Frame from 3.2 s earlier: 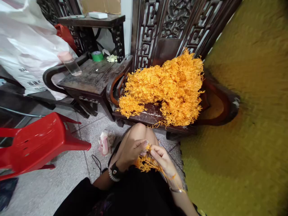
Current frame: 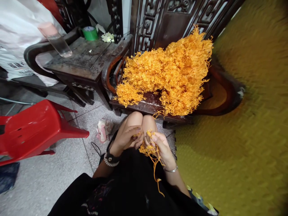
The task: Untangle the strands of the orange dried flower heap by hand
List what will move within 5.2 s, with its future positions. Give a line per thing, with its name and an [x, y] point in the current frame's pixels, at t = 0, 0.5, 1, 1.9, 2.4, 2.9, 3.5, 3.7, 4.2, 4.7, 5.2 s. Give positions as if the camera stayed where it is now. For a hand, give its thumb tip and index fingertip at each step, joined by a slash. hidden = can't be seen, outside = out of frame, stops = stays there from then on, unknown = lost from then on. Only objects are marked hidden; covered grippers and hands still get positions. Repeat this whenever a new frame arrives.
orange dried flower sprig: [151, 151] [152, 154] [154, 148] [157, 149] [153, 147] [160, 136] [157, 141] [155, 142] [158, 137] [159, 139] [155, 137]
left hand: [142, 128]/[138, 136] [147, 129]/[143, 136] [148, 119]/[150, 120] [154, 126]/[155, 127] [147, 119]/[145, 124] [147, 105]/[144, 113] [156, 118]/[148, 123] [150, 114]/[145, 122] [141, 112]/[138, 119] [158, 119]/[157, 124] [153, 119]/[155, 121]
right hand: [152, 135]/[153, 146] [145, 136]/[152, 145] [161, 119]/[158, 129] [164, 118]/[157, 125] [146, 124]/[143, 129] [163, 112]/[162, 121] [150, 123]/[153, 130] [155, 121]/[159, 130] [174, 105]/[169, 116] [176, 107]/[169, 117] [152, 119]/[152, 118]

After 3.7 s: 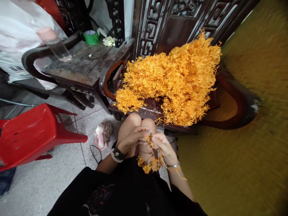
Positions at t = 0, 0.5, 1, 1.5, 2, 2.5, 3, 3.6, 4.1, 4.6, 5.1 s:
orange dried flower sprig: [153, 161] [157, 155] [157, 157] [153, 153] [155, 158] [151, 165] [148, 167] [146, 166] [149, 159] [150, 155] [151, 155]
left hand: [148, 126]/[143, 134] [139, 123]/[136, 130] [158, 132]/[156, 137] [152, 131]/[154, 133] [143, 128]/[139, 139] [149, 132]/[145, 143] [150, 135]/[146, 142] [141, 134]/[137, 144] [125, 92]/[127, 90] [133, 102]/[124, 86] [139, 110]/[142, 102]
right hand: [154, 136]/[158, 145] [176, 119]/[169, 130] [177, 122]/[170, 133] [150, 132]/[151, 130] [169, 137]/[164, 149] [150, 146]/[151, 155] [146, 144]/[151, 156] [157, 138]/[157, 147] [167, 133]/[167, 142] [162, 126]/[161, 136] [172, 125]/[169, 133]

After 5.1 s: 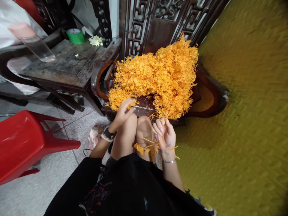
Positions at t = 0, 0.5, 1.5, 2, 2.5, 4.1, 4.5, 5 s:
orange dried flower sprig: [149, 147] [156, 144] [144, 148] [147, 144] [147, 148] [148, 161] [150, 159] [144, 157]
left hand: [134, 108]/[135, 100] [151, 146]/[152, 147] [146, 143]/[146, 138] unknown
right hand: [165, 117]/[164, 125] [200, 116]/[195, 116] [145, 146]/[143, 139] [153, 130]/[152, 139] [155, 135]/[151, 134] [162, 142]/[161, 148] [157, 147]/[158, 148] [144, 146]/[147, 143]

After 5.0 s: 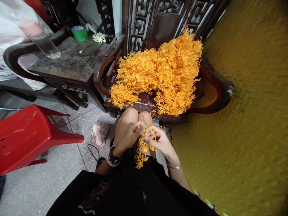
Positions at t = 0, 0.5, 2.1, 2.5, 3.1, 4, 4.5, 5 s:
orange dried flower sprig: [144, 148] [143, 151] [138, 145] [140, 149] [140, 144] [141, 147] [141, 147] [141, 140]
right hand: [143, 138]/[147, 136] [141, 135]/[141, 142] [140, 137]/[145, 145] [148, 136]/[147, 141] [147, 129]/[148, 135] [147, 137]/[150, 145] [148, 136]/[150, 145] [149, 124]/[147, 131]

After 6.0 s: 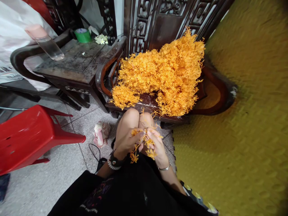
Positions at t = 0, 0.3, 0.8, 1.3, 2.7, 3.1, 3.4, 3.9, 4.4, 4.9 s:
orange dried flower sprig: [143, 145] [143, 146] [145, 142] [146, 139] [144, 147] [144, 151] [149, 152] [145, 137] [147, 137] [147, 134]
left hand: [143, 131]/[143, 136] [144, 130]/[140, 139] [146, 128]/[143, 135] [149, 131]/[150, 139] [147, 130]/[140, 140] unknown
right hand: [147, 130]/[146, 136] [148, 131]/[149, 138] [162, 124]/[157, 134] [152, 126]/[155, 131] [155, 132]/[157, 143] [159, 138]/[160, 149] [172, 128]/[167, 141] [154, 137]/[156, 129] [151, 128]/[155, 127] [152, 124]/[151, 128]

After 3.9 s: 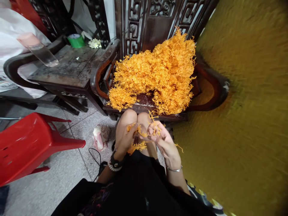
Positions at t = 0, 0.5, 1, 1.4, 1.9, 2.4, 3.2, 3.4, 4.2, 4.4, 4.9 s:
orange dried flower sprig: [143, 137] [144, 137] [144, 134] [139, 152] [141, 155] [139, 155] [137, 131] [133, 137] [141, 151] [139, 148] [145, 157]
left hand: [137, 124]/[139, 130] [145, 136]/[145, 138] [148, 135]/[147, 141] [143, 132]/[139, 140] [143, 134]/[138, 145] [136, 134]/[141, 145] [124, 123]/[124, 123] unknown
right hand: [150, 136]/[152, 128] [147, 128]/[151, 126] [149, 124]/[148, 127] [146, 136]/[151, 142] [150, 141]/[155, 148] [162, 129]/[161, 137] [185, 119]/[173, 121] [165, 122]/[160, 126] [154, 127]/[148, 124] [160, 125]/[163, 116] [142, 141]/[145, 148]

